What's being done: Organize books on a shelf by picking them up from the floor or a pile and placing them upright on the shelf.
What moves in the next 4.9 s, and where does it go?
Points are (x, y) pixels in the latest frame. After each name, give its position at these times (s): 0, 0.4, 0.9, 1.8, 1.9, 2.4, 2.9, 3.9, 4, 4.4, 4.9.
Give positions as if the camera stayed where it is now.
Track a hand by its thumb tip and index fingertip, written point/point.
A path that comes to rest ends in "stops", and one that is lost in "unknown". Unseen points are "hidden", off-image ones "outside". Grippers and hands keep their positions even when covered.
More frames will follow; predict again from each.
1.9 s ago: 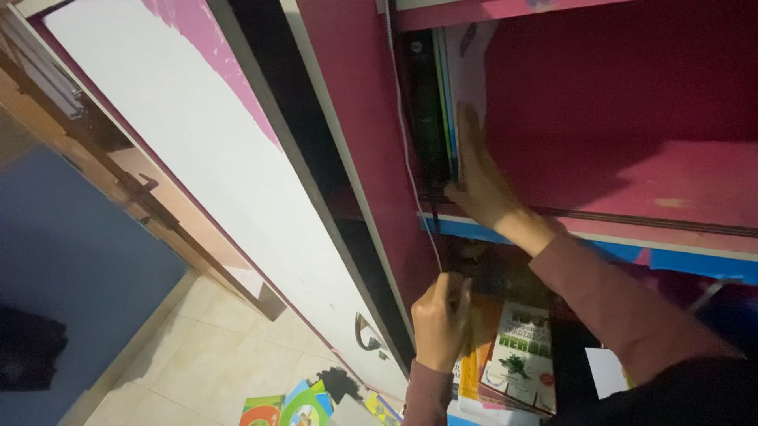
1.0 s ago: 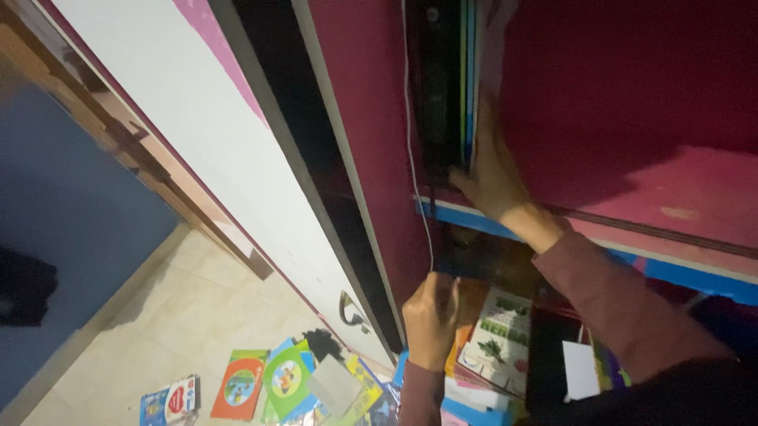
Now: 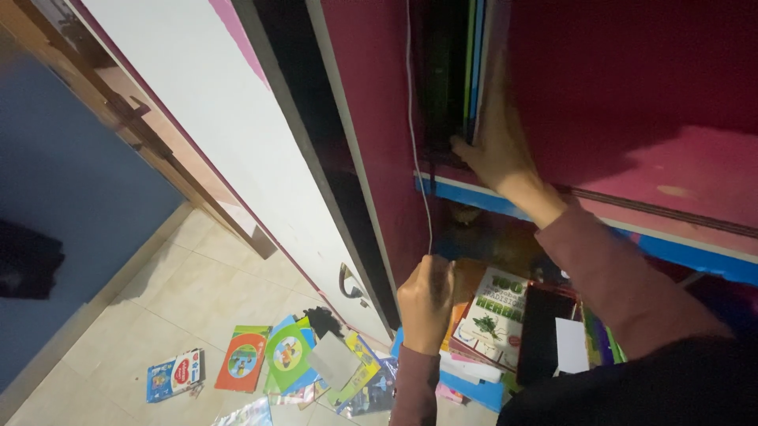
white and brown hardcover book: (462, 364) (462, 364) (462, 364) (462, 364) (462, 364) (462, 364) (462, 364) (462, 364) (462, 364) (407, 288) (399, 291)
book stack with white herbal book on top: (494, 317) (494, 317) (494, 317) (488, 296) (486, 295) (486, 293) stops
left hand: (452, 264)/(442, 269) (426, 287)/(419, 267) (417, 316)/(413, 295) (415, 341)/(412, 323) (414, 339)/(417, 323) (430, 345)/(425, 330) (415, 338)/(412, 329) (420, 328)/(420, 324) (417, 324)/(407, 314) (435, 347)/(414, 330) (426, 353)/(427, 342)
right hand: (451, 142)/(499, 54) (494, 230)/(503, 206) (490, 320)/(486, 305) (462, 336)/(454, 328) (456, 339)/(447, 327) (441, 341)/(429, 317) (451, 342)/(451, 317) (441, 338)/(428, 319) stops

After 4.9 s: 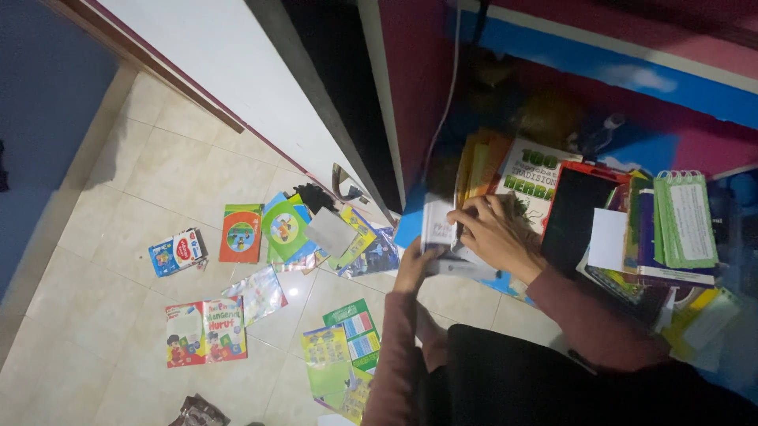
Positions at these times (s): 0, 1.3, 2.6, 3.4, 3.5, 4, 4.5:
white and brown hardcover book: (445, 220) (431, 286) (582, 153) outside outside outside outside
book stack with white herbal book on top: (531, 186) (561, 219) stops
left hand: (439, 250)/(440, 238) (387, 327)/(391, 303) (546, 262)/(525, 218) (757, 73)/outside outside outside outside
right hand: (463, 237)/(451, 221) (486, 227)/(474, 217) (666, 142)/(685, 71) unknown

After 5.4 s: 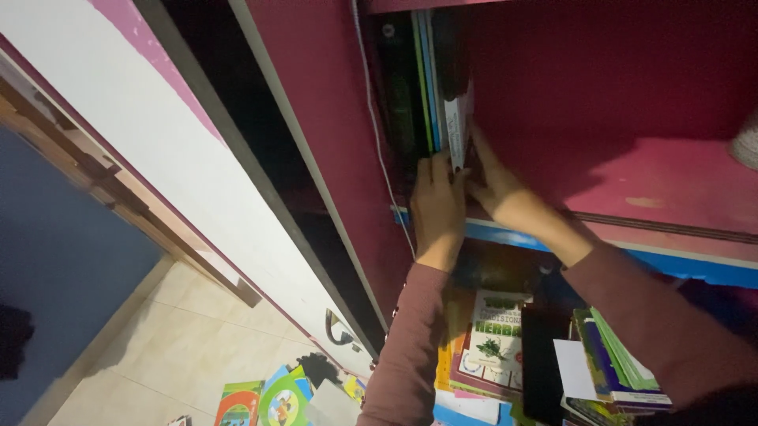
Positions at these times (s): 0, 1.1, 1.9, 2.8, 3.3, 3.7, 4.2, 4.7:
white and brown hardcover book: (456, 92) (448, 89) (444, 95) (445, 96) (440, 99) (435, 97) (442, 98) (442, 101)
left hand: (460, 171)/(448, 152) (440, 180)/(440, 162) (437, 195)/(433, 172) (431, 203)/(421, 177) (434, 206)/(426, 182) (439, 198)/(413, 167) (450, 193)/(419, 160) (448, 176)/(396, 164)
right hand: (463, 185)/(473, 122) (454, 173)/(458, 111) (440, 179)/(457, 119) (440, 167)/(460, 104) (425, 169)/(456, 78) (424, 179)/(451, 86) (429, 182)/(458, 83) (435, 174)/(452, 85)

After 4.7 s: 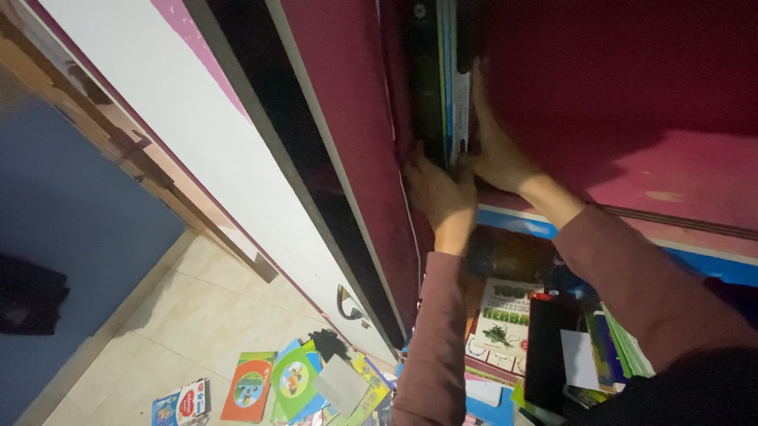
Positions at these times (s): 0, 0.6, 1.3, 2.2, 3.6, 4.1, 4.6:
white and brown hardcover book: (464, 80) (459, 78) (460, 83) (463, 153) hidden hidden hidden
book stack with white herbal book on top: (501, 324) (501, 324) (501, 324) (501, 324) (477, 295) stops
left hand: (466, 158)/(414, 144) (459, 178)/(416, 145) (463, 185)/(423, 148) (426, 270)/(427, 258) (438, 349)/(435, 335) (442, 343)/(441, 325) (436, 340)/(433, 327)
right hand: (453, 156)/(476, 64) (449, 154)/(475, 63) (451, 145)/(478, 58) (516, 259)/(519, 238) (450, 343)/(435, 318) (455, 348)/(439, 312) (450, 344)/(445, 317)

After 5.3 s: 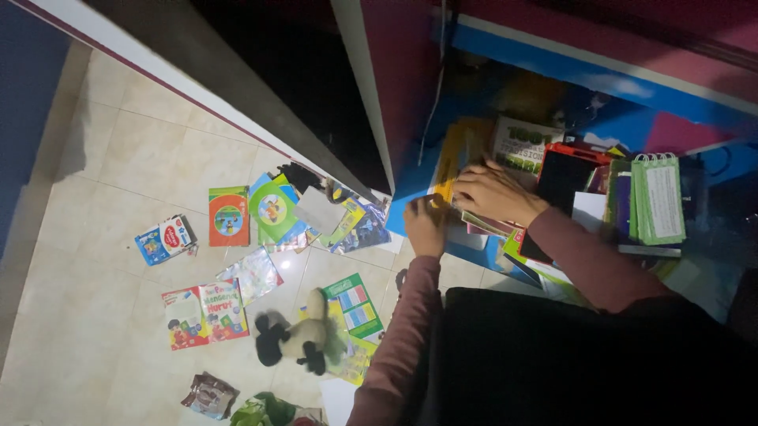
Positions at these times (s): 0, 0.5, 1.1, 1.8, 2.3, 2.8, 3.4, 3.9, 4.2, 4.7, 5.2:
thin yellow book: (452, 163) (452, 164) (446, 176) (434, 171) (433, 170) (420, 178) (418, 190) (412, 205) (441, 206) (479, 189) (522, 142)
book stack with white herbal book on top: (521, 162) (524, 165) (528, 166) (527, 167) (526, 169) (528, 173) (527, 180) (541, 188) (564, 202) (663, 246) (663, 246)
left hand: (445, 212)/(429, 193) (448, 199)/(441, 197) (431, 219)/(429, 197) (437, 219)/(423, 206) (441, 216)/(414, 206) (422, 215)/(410, 216) (418, 213)/(405, 216) (405, 256)/(398, 240) (438, 264)/(429, 256) (503, 285)/(492, 272) (598, 316)/(582, 282)
right hand: (456, 205)/(458, 196) (461, 203)/(457, 192) (464, 201)/(460, 191) (464, 202)/(462, 195) (463, 201)/(460, 196) (463, 205)/(460, 197) (459, 204)/(459, 196) (475, 215)/(472, 200) (493, 221)/(490, 200) (553, 215)/(545, 204) (647, 194)/(646, 138)

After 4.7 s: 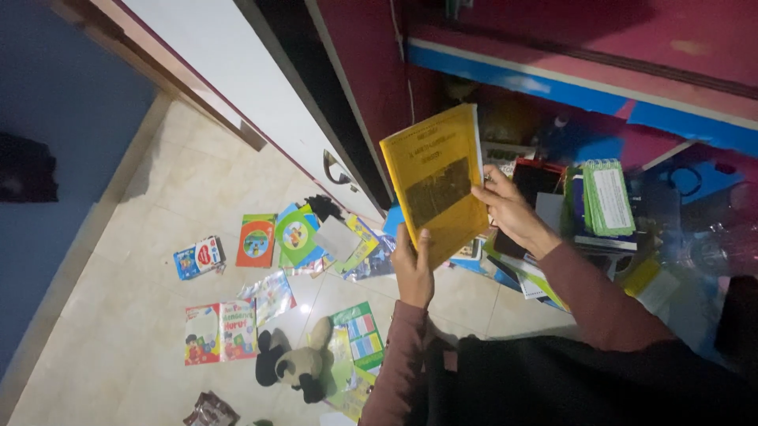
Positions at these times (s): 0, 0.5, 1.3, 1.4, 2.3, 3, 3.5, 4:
thin yellow book: (437, 186) (460, 136) outside outside outside outside outside outside
left hand: (424, 231)/(421, 226) (444, 204)/(441, 188) (571, 13)/outside (582, 21)/outside outside outside outside outside
right hand: (474, 188)/(469, 180) (512, 149)/(505, 109) outside outside outside outside outside outside

